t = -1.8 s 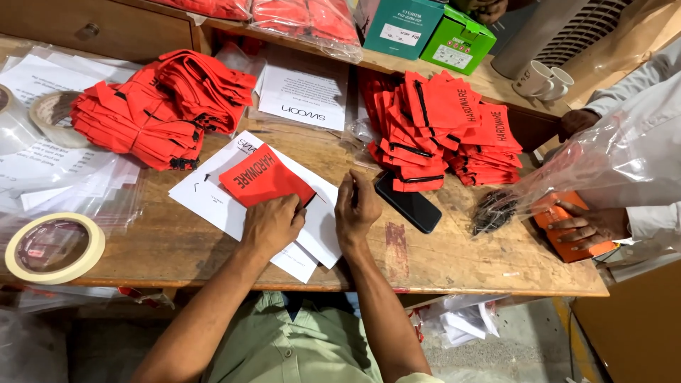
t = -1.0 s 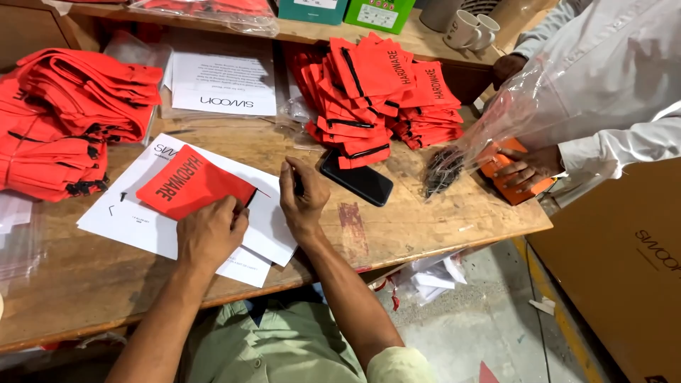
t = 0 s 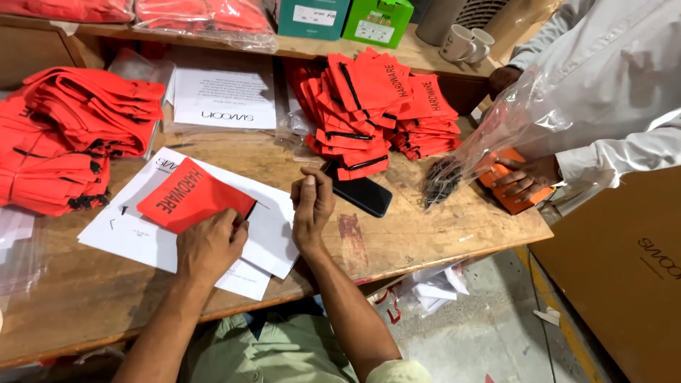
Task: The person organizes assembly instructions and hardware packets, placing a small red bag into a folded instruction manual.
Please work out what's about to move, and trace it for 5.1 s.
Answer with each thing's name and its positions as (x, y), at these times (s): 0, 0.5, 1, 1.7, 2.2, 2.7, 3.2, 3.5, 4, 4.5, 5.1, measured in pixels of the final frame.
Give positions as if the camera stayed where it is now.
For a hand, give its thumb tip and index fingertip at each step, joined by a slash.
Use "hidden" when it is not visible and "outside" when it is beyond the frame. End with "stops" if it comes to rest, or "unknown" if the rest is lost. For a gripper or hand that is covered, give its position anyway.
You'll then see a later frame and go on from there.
red HARDWARE zip pouch: (195, 198) (194, 198) (194, 198) (193, 198) (194, 196) (195, 195) (195, 195) (196, 196) (194, 193) (180, 197) (193, 193)
folded white instruction manual: (268, 231) (268, 231) (268, 231) (268, 231) (268, 231) (263, 235) (264, 233) (265, 235) (261, 231) stops
left hand: (244, 223)/(234, 223) (244, 225)/(235, 223) (242, 224)/(232, 224) (243, 224)/(232, 224) (244, 224)/(233, 223) (247, 221)/(238, 216) (249, 221)/(241, 215) (246, 220)/(235, 221) (237, 208)/(226, 208) (239, 212)/(237, 202) (243, 218)/(242, 206)
right hand: (309, 178)/(303, 170) (312, 178)/(312, 172) (300, 177)/(301, 174) (296, 177)/(296, 173) (290, 177)/(289, 171) (254, 206)/(265, 201) (255, 204)/(259, 199) (256, 204)/(258, 198) (255, 204)/(262, 198) (251, 210)/(251, 197) (253, 206)/(253, 184)

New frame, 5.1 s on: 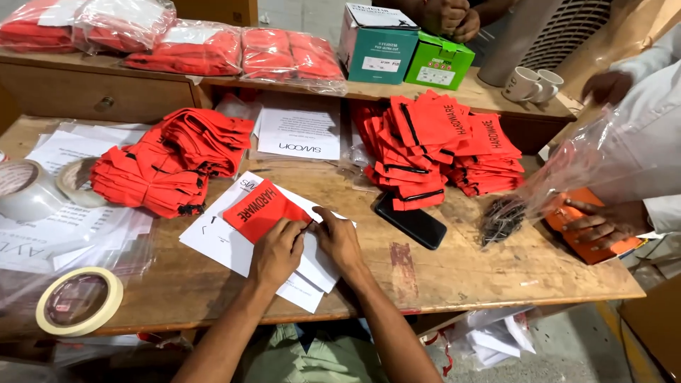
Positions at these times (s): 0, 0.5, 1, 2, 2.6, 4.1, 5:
red HARDWARE zip pouch: (265, 212) (269, 208) (273, 208) (271, 198) (226, 220) (314, 207) (438, 184)
folded white instruction manual: (314, 251) (317, 251) (315, 250) (322, 233) (300, 252) hidden hidden
left hand: (303, 236)/(303, 225) (300, 243)/(301, 232) (295, 241)/(293, 237) (292, 225)/(291, 218) (287, 219)/(285, 214) (307, 248)/(322, 233) (308, 253)/(316, 247)
right hand: (312, 227)/(314, 207) (315, 225)/(319, 213) (321, 221)/(322, 214) (337, 240)/(336, 241) (319, 250)/(319, 254) (322, 244)/(324, 241) (427, 214)/(436, 206)

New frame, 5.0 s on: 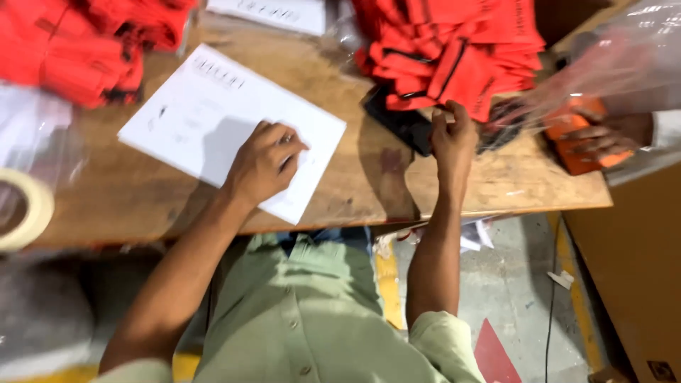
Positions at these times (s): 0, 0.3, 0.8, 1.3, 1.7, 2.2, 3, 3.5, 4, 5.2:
Swoon assembly instruction sheet: (234, 130) (222, 143) (223, 139) (214, 138) (198, 151) (218, 140) (230, 145) (231, 149) (238, 145) (230, 143)
Swoon printed text leaflet: (268, 11) (268, 11) (268, 11) (268, 11) (268, 11) (268, 11) (268, 11) (268, 11) (268, 11) outside
left hand: (293, 158)/(303, 151) (298, 167)/(295, 136) (298, 170)/(293, 134) (302, 167)/(292, 129) (302, 146)/(286, 128) (285, 130)/(277, 138) (237, 113)/(240, 112) (252, 130)/(239, 112) (264, 135)/(256, 120) (261, 135)/(253, 123)
right hand: (437, 115)/(448, 105) (333, 142)/(340, 124) (320, 148)/(349, 131) (304, 151)/(306, 126) (298, 191)/(285, 124) (297, 184)/(289, 122) (303, 144)/(307, 105) (376, 142)/(351, 105) (314, 52)/(319, 16) (305, 31)/(306, 26)

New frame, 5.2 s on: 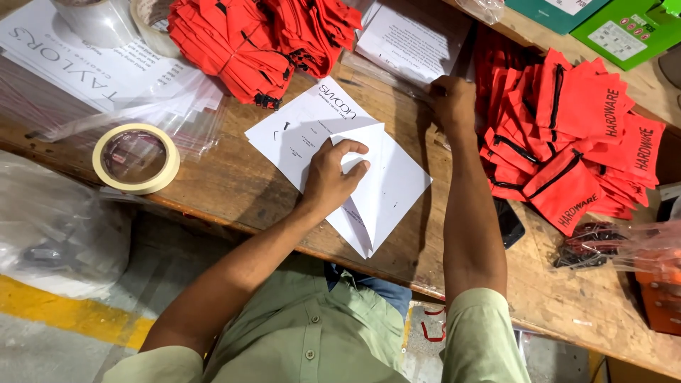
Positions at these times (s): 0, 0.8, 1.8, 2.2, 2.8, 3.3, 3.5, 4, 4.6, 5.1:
Swoon assembly instruction sheet: (351, 167) (348, 168) (342, 161) (321, 158) (401, 197) (394, 202) (401, 202) (398, 219) (388, 221) (385, 220)
Swoon printed text leaflet: (410, 45) (407, 45) (433, 235) (404, 220) (319, 188) (313, 188) (368, 264) hidden hidden hidden
left hand: (367, 166)/(364, 152) (364, 161)/(357, 142) (331, 155)/(347, 120) (295, 142)/(322, 107) (399, 256)/(417, 172) (395, 254)/(415, 175) (366, 201)/(368, 160) (333, 246)/(308, 164) (332, 250)/(307, 169) (329, 249)/(309, 174)
right hand: (429, 87)/(432, 83) (465, 120)/(462, 108) (516, 258)/(509, 248) (488, 236)/(486, 224) (460, 235)/(485, 211) (422, 246)/(432, 230) (448, 235)/(440, 234) (445, 241)/(446, 234) (437, 244)/(437, 238) (431, 244)/(431, 238)

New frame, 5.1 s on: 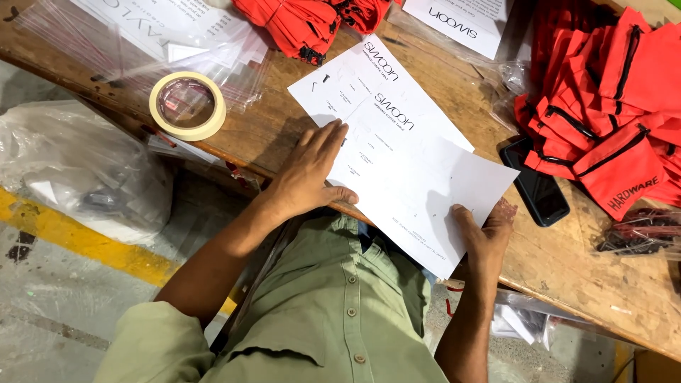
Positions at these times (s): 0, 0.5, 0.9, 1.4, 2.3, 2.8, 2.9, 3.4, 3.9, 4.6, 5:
Swoon assembly instruction sheet: (415, 179) (417, 179) (431, 171) (418, 165) (418, 177) (418, 176) (419, 176) (407, 140) (409, 139) (422, 136) (398, 118)
left hand: (357, 203)/(342, 127) (357, 200)/(344, 134) (376, 104)/(355, 30) (392, 67)/(409, 66) (398, 69)/(415, 85) (398, 93)/(414, 81) (395, 92)/(412, 76) (364, 68)/(376, 46) (367, 67)/(377, 50) (368, 62)/(375, 48) (375, 67)/(384, 46)
right hand: (461, 207)/(461, 202) (463, 203)/(477, 195) (503, 190)/(506, 182) (501, 181)/(489, 177) (502, 183)/(491, 182) (498, 183)/(488, 182) (495, 184)/(494, 180) (459, 211)/(496, 187) (458, 214)/(481, 188) (469, 181)/(472, 170) (401, 179)/(403, 131)

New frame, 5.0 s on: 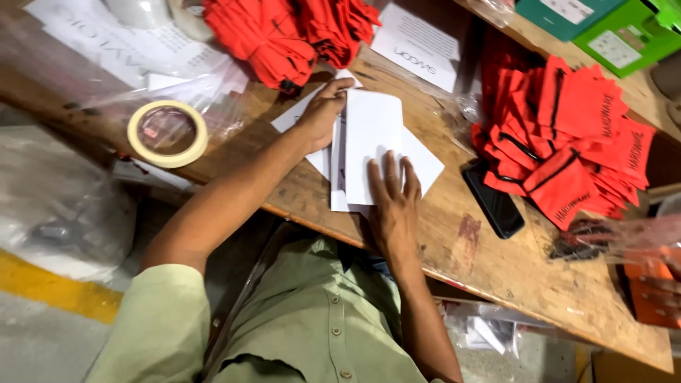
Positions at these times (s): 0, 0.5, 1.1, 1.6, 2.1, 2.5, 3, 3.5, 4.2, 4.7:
Swoon assembly instruction sheet: (370, 147) (368, 154) (369, 151) (367, 155) (367, 159) (368, 158) (360, 162) (364, 157) (416, 135) (398, 145)
left hand: (347, 101)/(355, 82) (342, 83)/(356, 82) (346, 82)/(359, 83) (347, 121)/(369, 86) (349, 123)/(362, 82) (348, 119)/(362, 77) (338, 117)/(359, 74) (340, 116)/(356, 75) (382, 135)/(400, 113) (370, 193)/(380, 189)
right hand: (376, 204)/(376, 159) (360, 202)/(360, 170) (360, 208)/(356, 168) (375, 158)/(384, 140) (373, 128)/(393, 105) (386, 197)/(400, 172) (368, 124)/(381, 106) (385, 233)/(400, 209) (425, 159)/(423, 159) (419, 175)/(422, 153)

